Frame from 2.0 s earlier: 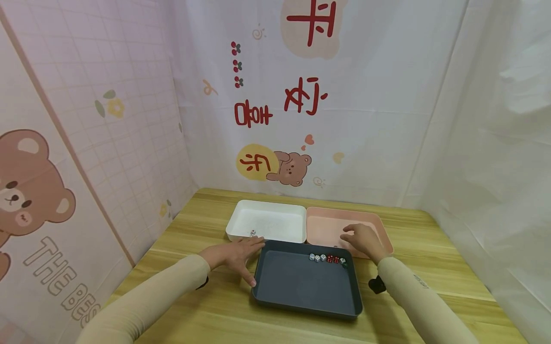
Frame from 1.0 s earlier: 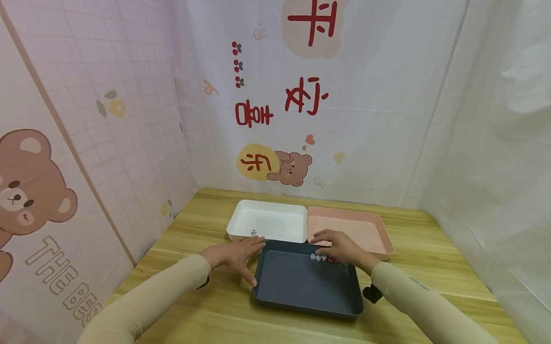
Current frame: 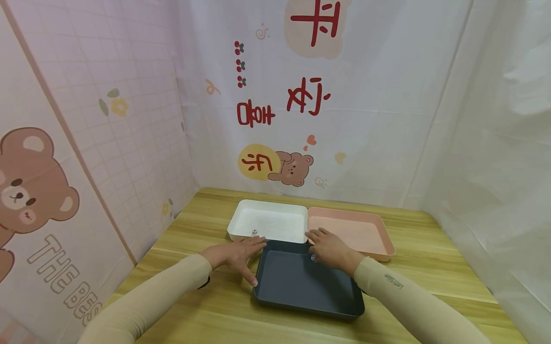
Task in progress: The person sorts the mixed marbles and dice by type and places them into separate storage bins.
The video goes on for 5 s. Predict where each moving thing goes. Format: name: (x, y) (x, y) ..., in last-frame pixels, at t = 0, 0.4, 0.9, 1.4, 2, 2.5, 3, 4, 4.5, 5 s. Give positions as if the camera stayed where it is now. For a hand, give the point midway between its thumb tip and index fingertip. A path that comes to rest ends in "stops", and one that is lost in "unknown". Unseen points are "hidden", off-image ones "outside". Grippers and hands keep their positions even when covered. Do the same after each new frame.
white die: (313, 256) hidden hidden hidden hidden (308, 240) (304, 236) hidden hidden hidden
right hand: (315, 259) (316, 260) (315, 260) (310, 261) (306, 254) (304, 246) (302, 238) (305, 234) (311, 244) (316, 255)

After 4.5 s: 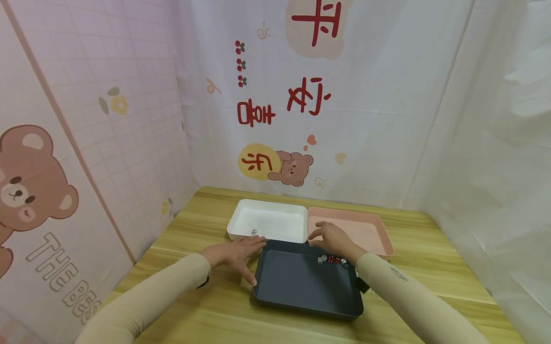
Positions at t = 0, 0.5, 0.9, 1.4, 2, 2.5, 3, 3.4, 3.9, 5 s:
white die: (319, 259) (319, 259) (319, 259) (319, 261) hidden hidden (308, 255) (303, 253) (298, 247) (299, 232)
right hand: (310, 244) (316, 255) (322, 261) (322, 261) (319, 259) (317, 258) (310, 257) (305, 256) (299, 250) (298, 235)

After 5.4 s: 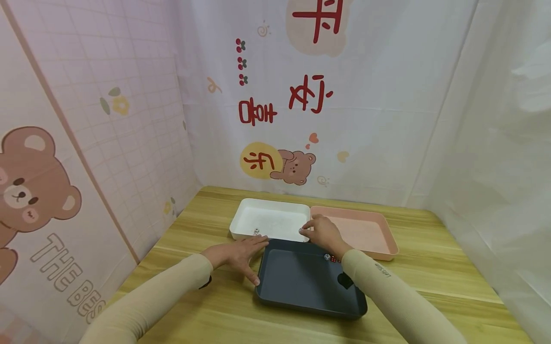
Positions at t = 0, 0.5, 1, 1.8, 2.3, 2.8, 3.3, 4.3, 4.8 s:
white die: (302, 230) hidden hidden (296, 240) stops
right hand: (302, 233) (301, 235) (302, 234) (310, 232) (320, 241) (324, 249) (328, 256) (333, 260) (336, 262)

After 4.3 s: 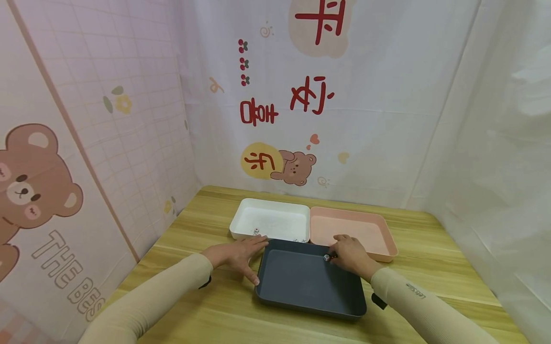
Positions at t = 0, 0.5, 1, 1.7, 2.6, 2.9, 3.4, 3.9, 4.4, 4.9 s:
red die: hidden hidden (332, 258) (326, 253) (305, 238) (300, 234) (295, 231) (290, 238) stops
right hand: (333, 261) (336, 263) (336, 262) (327, 256) (307, 241) (300, 237) (295, 233) (300, 228) (306, 230) (317, 232)

